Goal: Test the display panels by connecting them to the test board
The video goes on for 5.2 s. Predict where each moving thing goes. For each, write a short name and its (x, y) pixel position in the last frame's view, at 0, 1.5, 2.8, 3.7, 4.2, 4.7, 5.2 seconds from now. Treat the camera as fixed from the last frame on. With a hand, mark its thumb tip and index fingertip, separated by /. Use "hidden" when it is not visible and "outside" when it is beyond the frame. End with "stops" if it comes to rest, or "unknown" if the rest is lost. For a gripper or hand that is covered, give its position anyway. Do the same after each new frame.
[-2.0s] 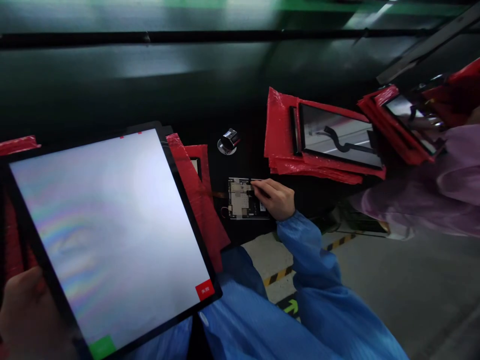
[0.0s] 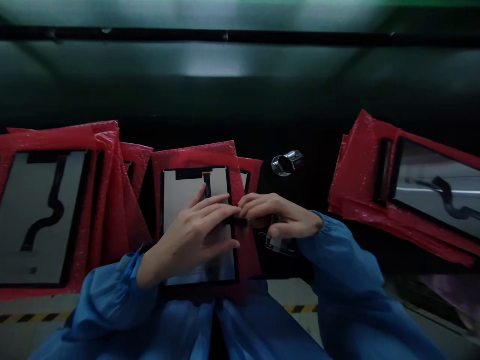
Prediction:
left hand: (235, 238)/(239, 212) (242, 218)/(236, 239) (171, 220)/(186, 210) (206, 167)/(209, 165) (199, 172)/(208, 170) (200, 178)/(208, 174) (194, 187)/(207, 174)
right hand: (264, 233)/(250, 234) (243, 226)/(247, 236) (226, 194)/(216, 186) (218, 198)/(208, 190) (219, 200)/(208, 186) (218, 199)/(208, 185) (217, 196)/(203, 185)

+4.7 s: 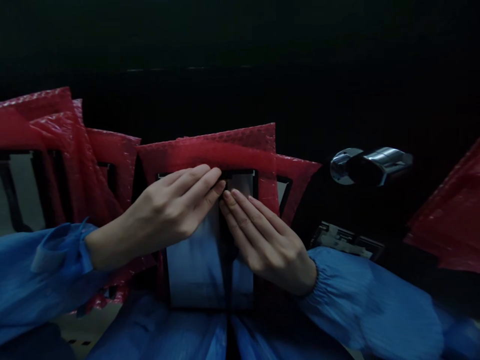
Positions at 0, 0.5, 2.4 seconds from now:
display panel with black ribbon cable: (211, 240) (211, 240) (174, 274)
left hand: (209, 195)/(222, 185) (200, 207)/(220, 185) (44, 325)/(101, 355)
right hand: (236, 227)/(221, 204) (234, 223)/(214, 203) outside

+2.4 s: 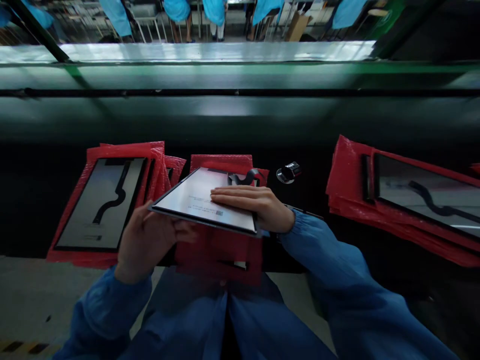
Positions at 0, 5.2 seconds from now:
right hand: (233, 208)/(211, 200) (255, 198)/(253, 157)

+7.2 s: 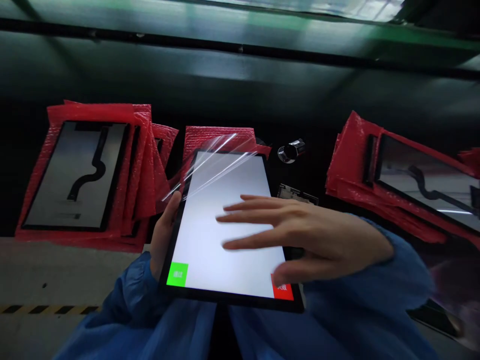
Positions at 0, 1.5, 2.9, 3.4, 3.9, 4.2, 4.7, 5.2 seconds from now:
display panel with black ribbon cable: (229, 222) (232, 225) hidden hidden (217, 189) (218, 180) (227, 178) (227, 178)
orange test flex cable: hidden hidden (273, 192) (273, 192) (266, 179) (262, 173) (259, 181) (256, 188)
left hand: (185, 195)/(216, 189) (209, 230)/(227, 219) unknown
right hand: (264, 270)/(227, 238) (256, 198)/(241, 180) (311, 197)/(302, 193) (339, 197)/(313, 196) (259, 161)/(244, 156) (261, 170)/(250, 166) (264, 185)/(259, 183) (261, 184)/(255, 188)

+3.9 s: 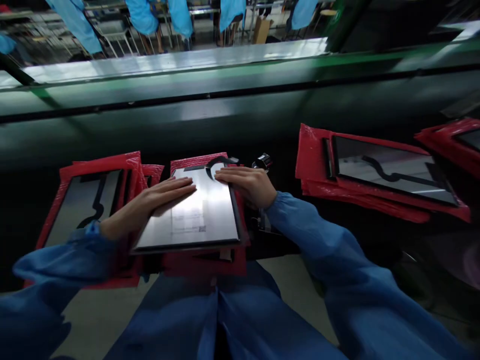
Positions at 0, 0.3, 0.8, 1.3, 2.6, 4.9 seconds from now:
display panel with black ribbon cable: (193, 208) (201, 201) (203, 197) (203, 197) (203, 197) hidden
orange test flex cable: (243, 193) (239, 188) (239, 194) (239, 200) (237, 195) (234, 202)
right hand: (226, 179)/(214, 177) (235, 186)/(225, 185) (236, 198)/(234, 197) (233, 197)/(231, 202) (241, 188)/(236, 194) unknown

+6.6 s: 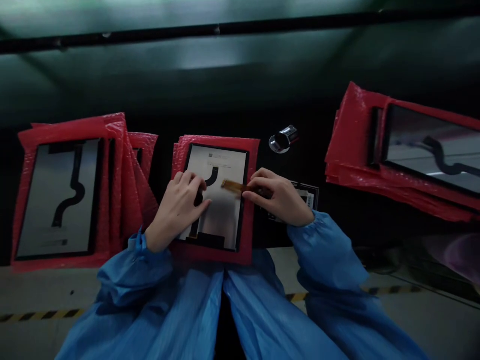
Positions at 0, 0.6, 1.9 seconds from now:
left hand: (207, 200)/(204, 194) (216, 203)/(211, 173) (230, 191)/(229, 194)
right hand: (242, 193)/(247, 195) (268, 168)/(246, 180) (243, 192)/(239, 197)

